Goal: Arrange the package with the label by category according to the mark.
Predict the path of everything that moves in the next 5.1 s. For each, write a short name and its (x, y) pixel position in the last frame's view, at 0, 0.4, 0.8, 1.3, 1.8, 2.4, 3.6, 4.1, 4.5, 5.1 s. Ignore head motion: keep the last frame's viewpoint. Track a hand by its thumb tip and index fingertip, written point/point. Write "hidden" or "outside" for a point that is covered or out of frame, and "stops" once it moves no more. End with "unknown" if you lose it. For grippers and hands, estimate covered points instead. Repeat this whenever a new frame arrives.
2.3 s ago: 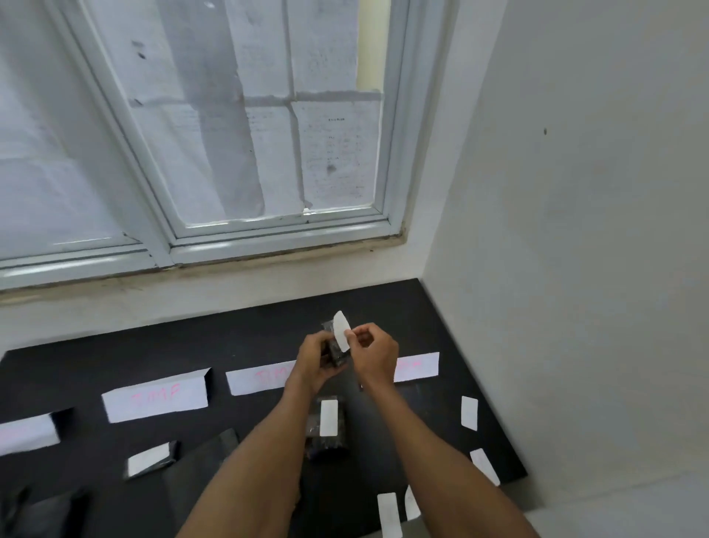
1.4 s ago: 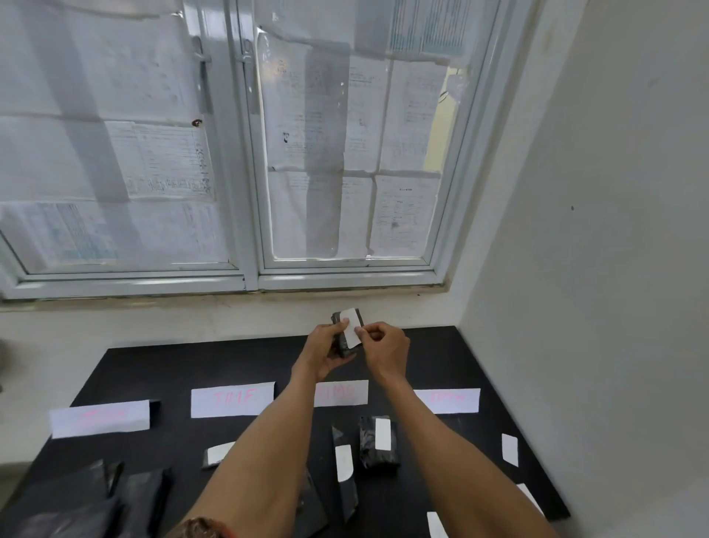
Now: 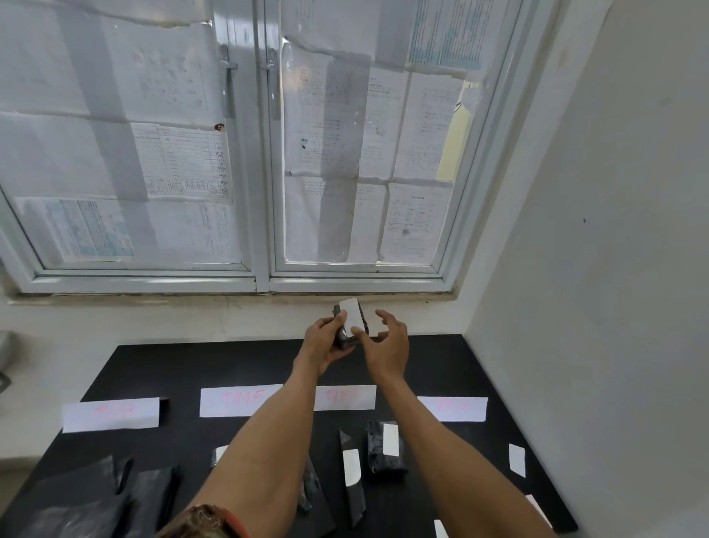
small black box package: (348, 325) (349, 327) (348, 331) (345, 332) (344, 335) (334, 323) (319, 329) (299, 372) (276, 440) (276, 444)
white label sticker: (352, 317) (353, 321) (354, 325) (351, 326) (349, 332) (337, 317) (322, 322) (303, 364) (279, 433) (276, 439)
left hand: (345, 318)/(344, 321) (350, 331)/(344, 323) (351, 338)/(346, 325) (344, 335)/(343, 328) (344, 339)/(341, 325) (335, 328)/(335, 324) (312, 313)/(315, 325) (277, 362)/(276, 374) (160, 462)/(161, 463) (36, 520)/(25, 516)
right hand: (355, 326)/(374, 313) (360, 333)/(371, 306) (351, 338)/(358, 309) (357, 332)/(360, 309) (356, 334)/(354, 312) (345, 332)/(353, 302) (322, 347)/(331, 316) (297, 387)/(309, 370) (273, 453)/(288, 438) (87, 523)/(120, 458)

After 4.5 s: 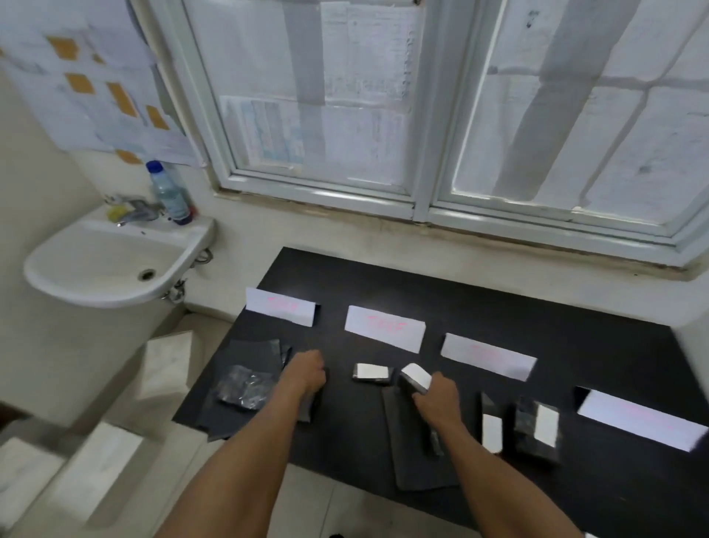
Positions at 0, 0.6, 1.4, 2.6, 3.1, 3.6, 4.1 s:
shiny black wrapped package: (246, 387) (252, 390) (267, 342) (622, 446) (623, 396) (579, 362) (539, 347)
white label sticker: hidden hidden hidden outside (685, 395) (604, 363) (550, 335)
left hand: (317, 369)/(317, 368) (232, 380)/(225, 372) (264, 351)/(247, 351) (613, 447)/(613, 441) (610, 409)/(617, 407) (582, 360)/(580, 368) (534, 325)/(529, 338)
right hand: (414, 396)/(429, 385) (264, 397)/(286, 352) (264, 368)/(288, 343) outside (650, 406)/(653, 415) (582, 372)/(593, 383) (547, 349)/(547, 352)

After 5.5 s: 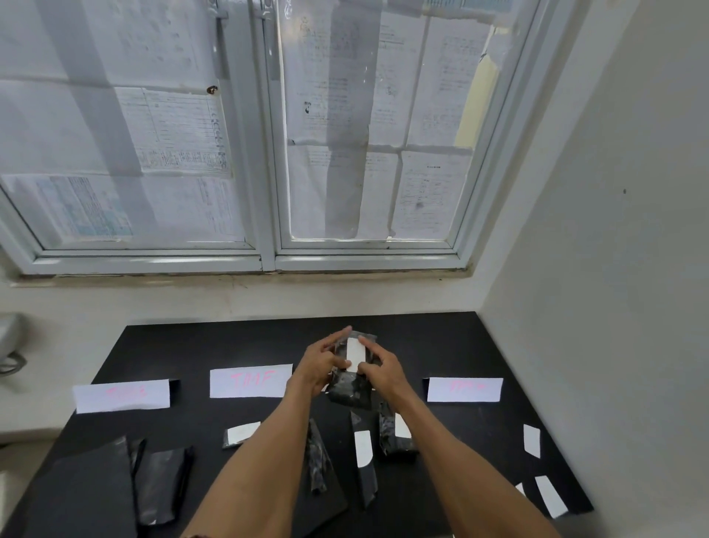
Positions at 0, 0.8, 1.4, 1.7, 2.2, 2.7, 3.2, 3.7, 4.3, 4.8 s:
shiny black wrapped package: (351, 371) (341, 404) (342, 422) (345, 430) stops
slim black wrapped package: (317, 460) (317, 460) (317, 460) (312, 452) (358, 430) (439, 447) (450, 446) (438, 412) (382, 372) (374, 368)
white label sticker: (356, 354) (337, 391) (341, 418) stops
white label sticker: (499, 499) (499, 499) (499, 499) (499, 499) (499, 499) (500, 505) (502, 511) (460, 395) (386, 365) (382, 364)
left hand: (349, 368)/(354, 332) (320, 397)/(334, 394) (252, 452)/(255, 447) (246, 451)/(249, 444) (347, 422)/(344, 418) (445, 439)/(447, 437) (456, 439)/(459, 433) (435, 404)/(440, 396) (375, 369)/(384, 358) (369, 360)/(376, 356)
right hand: (361, 367)/(358, 338) (351, 404)/(354, 387) (342, 429)/(345, 413) (309, 472)/(317, 449) (344, 440)/(367, 412) (485, 469)/(490, 463) (521, 523)/(537, 537) (467, 405)/(478, 400) (397, 375)/(408, 364) (381, 374)/(398, 364)

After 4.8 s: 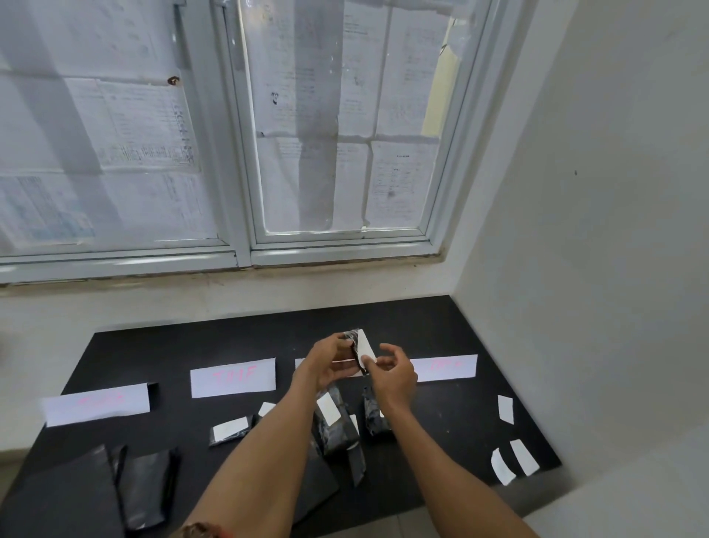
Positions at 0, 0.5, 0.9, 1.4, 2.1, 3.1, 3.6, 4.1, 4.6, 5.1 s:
slim black wrapped package: (357, 352) (366, 350) (366, 350) (367, 352) (362, 357) (353, 394) (307, 418) (308, 424) stops
large flat black package: (64, 496) (64, 496) (64, 496) (64, 496) (64, 496) (64, 496) (64, 496) (34, 509) (28, 507) (161, 393)
white label sticker: (364, 347) (363, 344) (360, 343) (363, 348) (360, 355) (349, 391) (302, 415) hidden hidden hidden
left hand: (352, 344)/(358, 340) (353, 337)/(355, 337) (348, 336)/(353, 336) (353, 357)/(364, 330) (346, 364)/(351, 348) (277, 395)/(277, 375) (161, 474)/(159, 455) outside outside (143, 415)/(142, 415)
right hand: (364, 355)/(379, 345) (359, 359)/(373, 339) (360, 358)/(371, 345) (372, 358)/(376, 345) (373, 364)/(373, 350) (359, 397)/(359, 397) (310, 419)/(322, 406) (124, 510)/(134, 497) (106, 515)/(113, 524) (198, 415)/(200, 406)

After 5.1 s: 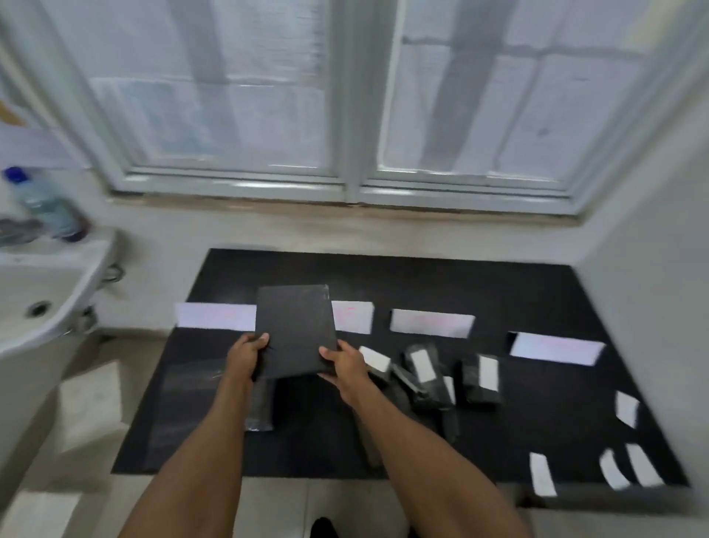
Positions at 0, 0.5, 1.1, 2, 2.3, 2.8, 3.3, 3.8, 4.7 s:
large flat black package: (296, 331) (534, 370) (552, 384) (521, 367) (509, 363) (472, 355) (458, 355) (344, 356) (202, 409)
white label sticker: (542, 474) (542, 474) (547, 480) (512, 354) (501, 351) (467, 344) (454, 343) (344, 344) (202, 405)
left hand: (269, 340)/(270, 341) (516, 364)/(507, 352) (537, 378)/(532, 362) (528, 356)/(511, 355) (517, 363)/(504, 355) (477, 339)/(464, 346) (446, 314)/(441, 342) (319, 322)/(324, 352) (186, 399)/(165, 394)
right hand: (319, 353)/(319, 344) (571, 402)/(562, 416) (575, 486)/(575, 490) (524, 365)/(545, 361) (526, 359)/(518, 340) (491, 369)/(480, 341) (460, 359)/(475, 327) (364, 381)/(372, 349) (249, 416)/(262, 397)

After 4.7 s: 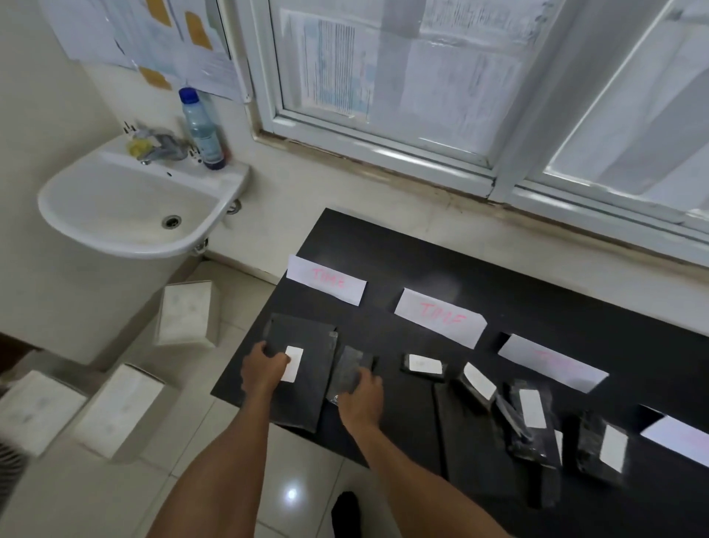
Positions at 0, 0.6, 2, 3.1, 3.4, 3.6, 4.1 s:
medium black pouch package: (350, 374) (352, 372) outside (681, 485) (667, 474) (650, 457) (640, 483)
white label sticker: hidden hidden outside (703, 494) (686, 481) (666, 454) (651, 487)
left hand: (288, 358)/(267, 345) (309, 357)/(288, 344) outside (702, 509)/outside outside/(695, 481) (688, 475)/(671, 466) (662, 515)/(661, 485)
right hand: (342, 396)/(354, 379) (357, 372)/(370, 374) outside outside outside (700, 490)/outside (686, 471)/(702, 479)

